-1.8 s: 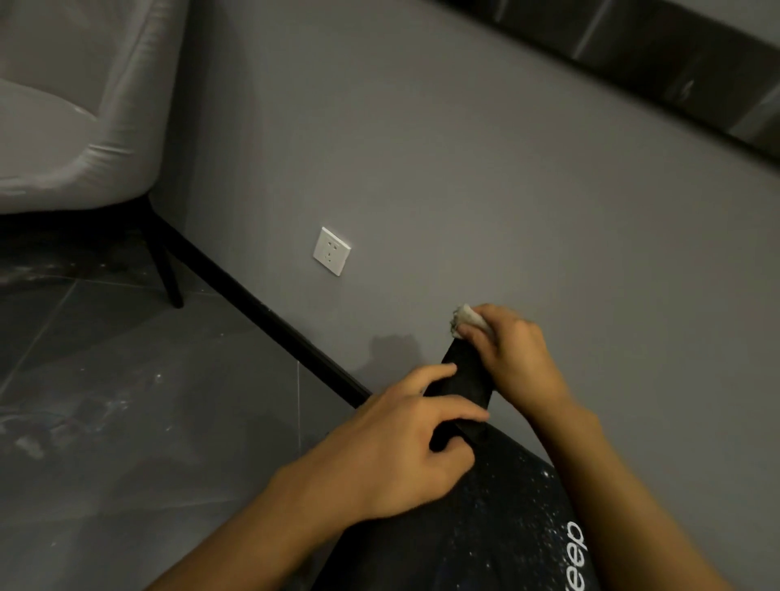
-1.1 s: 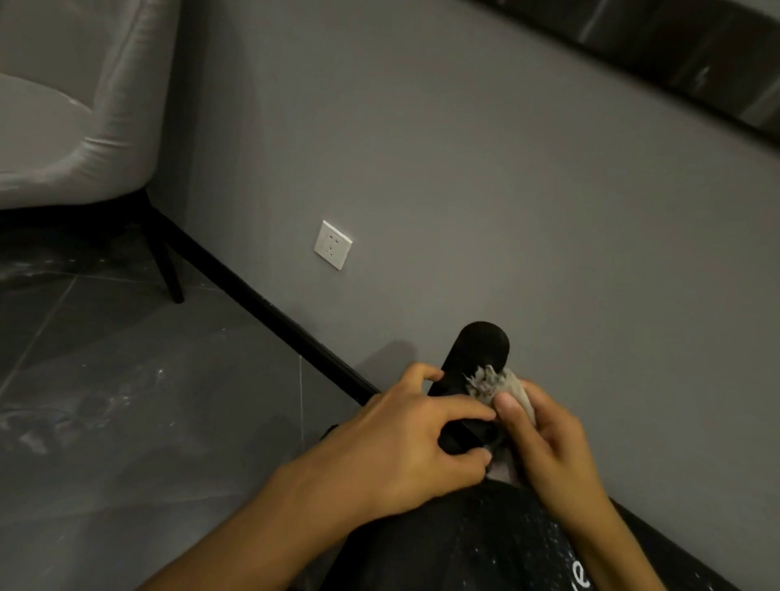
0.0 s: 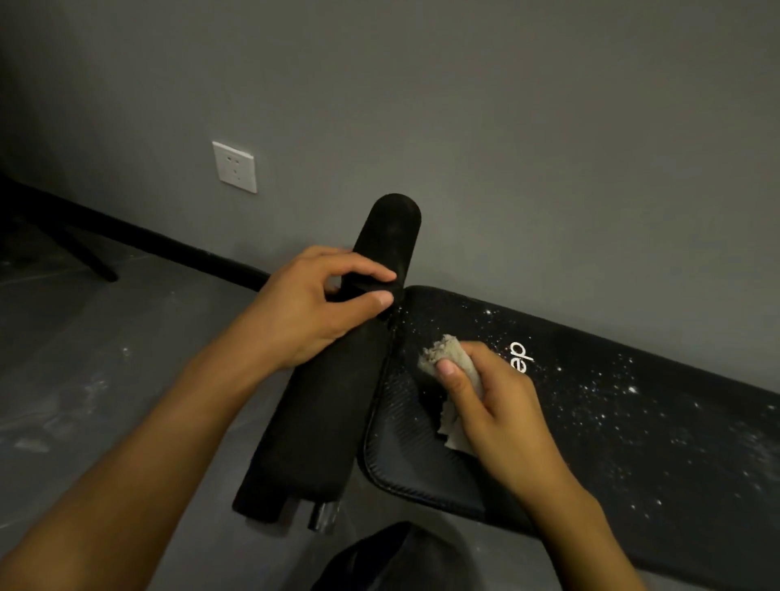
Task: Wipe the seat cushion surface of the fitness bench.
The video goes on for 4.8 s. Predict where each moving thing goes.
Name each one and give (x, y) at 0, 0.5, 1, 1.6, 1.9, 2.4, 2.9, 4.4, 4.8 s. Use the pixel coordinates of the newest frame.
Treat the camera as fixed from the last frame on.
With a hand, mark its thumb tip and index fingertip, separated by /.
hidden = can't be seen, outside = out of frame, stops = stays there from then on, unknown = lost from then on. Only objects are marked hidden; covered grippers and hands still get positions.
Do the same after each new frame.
crumpled white wipe: (451, 366) (420, 384) (402, 406) (388, 395) (396, 365) (398, 356) (398, 341) (411, 267) (401, 318)
left hand: (390, 297)/(401, 276) (436, 463)/(421, 396) (382, 414)/(379, 385) (371, 395)/(379, 369) (373, 395)/(380, 366) (377, 392)/(383, 365) (378, 387)/(382, 365) (380, 394)/(393, 369) (380, 398)/(391, 372)
right hand: (442, 362)/(430, 356) (418, 397)/(417, 382) (409, 425)/(406, 411) (396, 420)/(394, 412) (394, 379)/(393, 359) (393, 373)/(393, 358) (395, 346)/(394, 334) (414, 280)/(408, 269) (409, 320)/(395, 308)

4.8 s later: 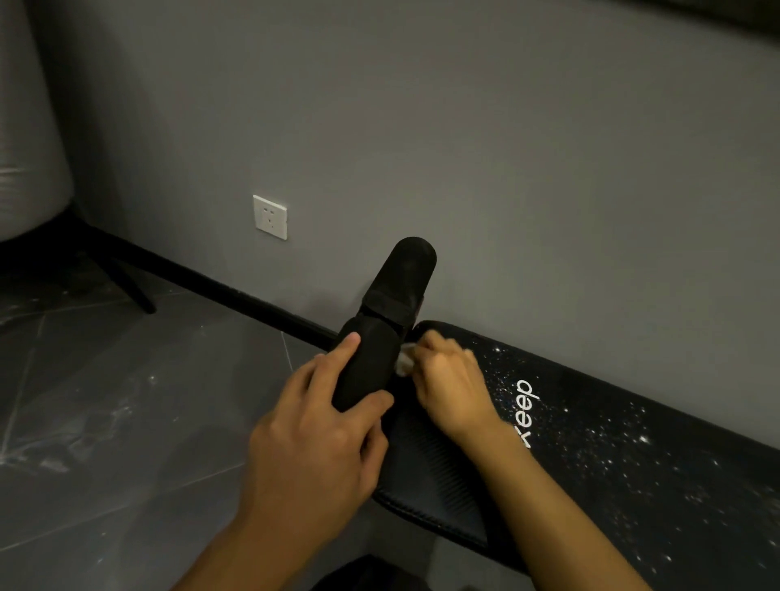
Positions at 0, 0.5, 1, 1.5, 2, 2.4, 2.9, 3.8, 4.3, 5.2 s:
crumpled white wipe: (406, 361) (418, 327) (430, 387) (429, 373) (416, 421) (407, 496) (412, 490) (455, 489) (460, 497) (468, 442)
left hand: (376, 435)/(389, 410) (376, 435)/(387, 409) (374, 431)/(384, 408) (374, 426)/(383, 405) (375, 428)/(381, 407) (374, 425)/(381, 402) (375, 423)/(379, 403) (434, 492)/(436, 409) (439, 493)/(445, 413) (441, 486)/(443, 408)
right hand: (413, 363)/(401, 351) (426, 338)/(425, 332) (422, 381)/(432, 387) (427, 373)/(432, 372) (410, 420)/(411, 409) (393, 508)/(398, 470) (400, 498)/(404, 481) (439, 512)/(448, 468) (452, 504)/(449, 477) (463, 443)/(466, 421)

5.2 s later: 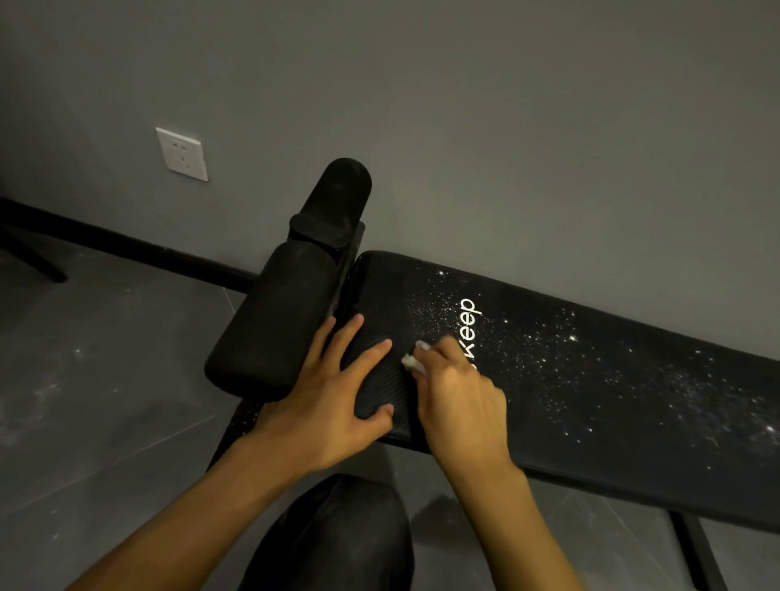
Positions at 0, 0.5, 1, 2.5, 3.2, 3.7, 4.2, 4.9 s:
crumpled white wipe: (416, 359) (418, 333) (412, 300) (393, 283) (408, 339) (413, 440) (445, 422) (447, 417)
left hand: (392, 403)/(390, 331) (396, 346)/(399, 304) (398, 345)/(399, 301) (395, 344)/(397, 310) (389, 344)/(396, 316) (389, 346)/(395, 316) (400, 349)/(400, 315) (406, 355)/(404, 323)
right hand: (410, 360)/(413, 341) (415, 336)/(414, 326) (409, 298)/(408, 291) (402, 283)/(387, 281) (417, 346)/(399, 327) (415, 456)/(398, 422) (442, 430)/(436, 404) (443, 423)/(440, 403)

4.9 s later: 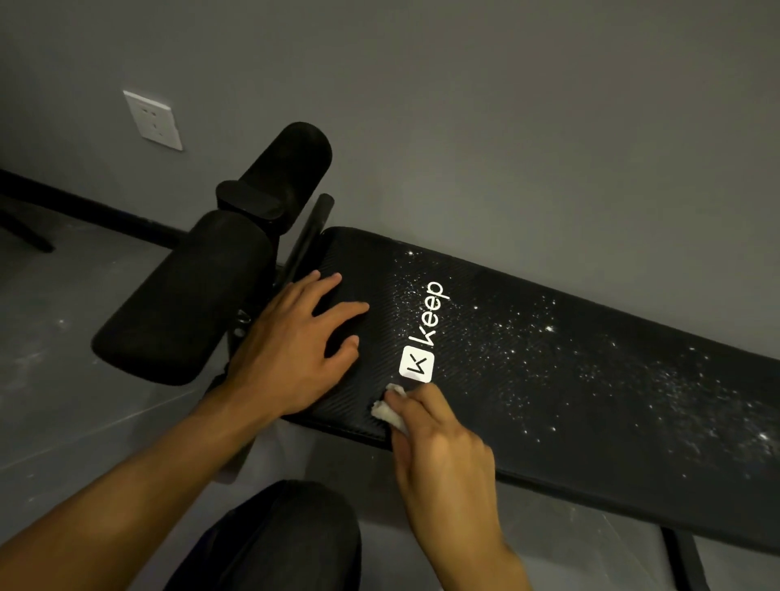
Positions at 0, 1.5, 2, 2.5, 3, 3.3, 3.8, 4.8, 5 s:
crumpled white wipe: (389, 409) (392, 327) (393, 335) (399, 328) (398, 307) (396, 286) (405, 281) (405, 250) (412, 306)
left hand: (354, 340)/(360, 306) (379, 345)/(375, 312) (379, 346)/(371, 310) (396, 334)/(371, 276) (405, 336)/(374, 271) stops
right hand: (383, 416)/(384, 394) (398, 346)/(384, 325) (398, 349)/(382, 331) (399, 336)/(378, 324) (401, 311)/(381, 301) (397, 289)/(377, 277) (406, 284)/(389, 271) (408, 250)/(398, 241) (413, 311)/(394, 300)

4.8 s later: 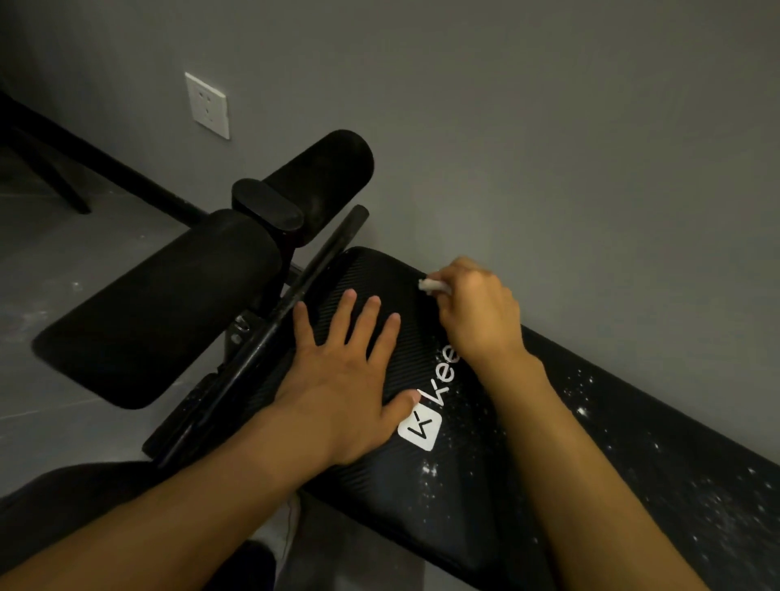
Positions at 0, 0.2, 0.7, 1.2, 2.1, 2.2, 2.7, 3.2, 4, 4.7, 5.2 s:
crumpled white wipe: (433, 286) (429, 355) (438, 358) (433, 320) (415, 313) (432, 302) (456, 295) (457, 316) (429, 488) (427, 575) (437, 557)
left hand: (416, 386)/(395, 306) (417, 388)/(393, 306) (417, 389)/(392, 309) (416, 386)/(393, 306) (417, 382)/(394, 308) (416, 382)/(395, 307) (419, 383)/(394, 308) (417, 385)/(394, 310) (416, 386)/(395, 315) (416, 386)/(402, 318) (418, 386)/(409, 321)
right hand: (437, 288)/(427, 276) (429, 361)/(410, 344) (438, 364)/(420, 348) (431, 321)/(421, 310) (419, 316)/(406, 306) (436, 305)/(425, 296) (458, 301)/(447, 292) (457, 317)/(456, 304) (428, 493)/(416, 479) (433, 581)/(410, 555) (435, 565)/(414, 541)

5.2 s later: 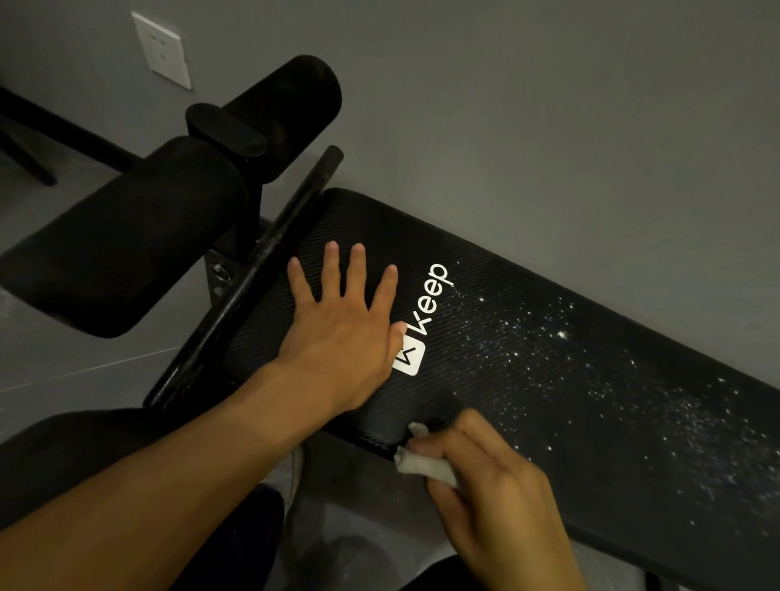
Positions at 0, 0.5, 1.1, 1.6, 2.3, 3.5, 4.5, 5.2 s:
crumpled white wipe: (422, 461) (443, 369) (436, 368) (452, 339) (458, 257) (482, 343) (484, 359) (488, 338)
left hand: (400, 317)/(388, 255) (406, 317)/(408, 260) (404, 339)/(428, 271) (419, 328)/(430, 267) (438, 324)/(426, 261) (472, 356)/(439, 269) (474, 384)/(444, 271) (472, 391)/(444, 273)
right hand: (421, 467)/(400, 449) (437, 376)/(430, 361) (437, 376)/(417, 361) (451, 348)/(435, 332) (454, 262)/(446, 253) (479, 351)/(461, 336) (481, 371)/(472, 350) (486, 344)/(480, 333)

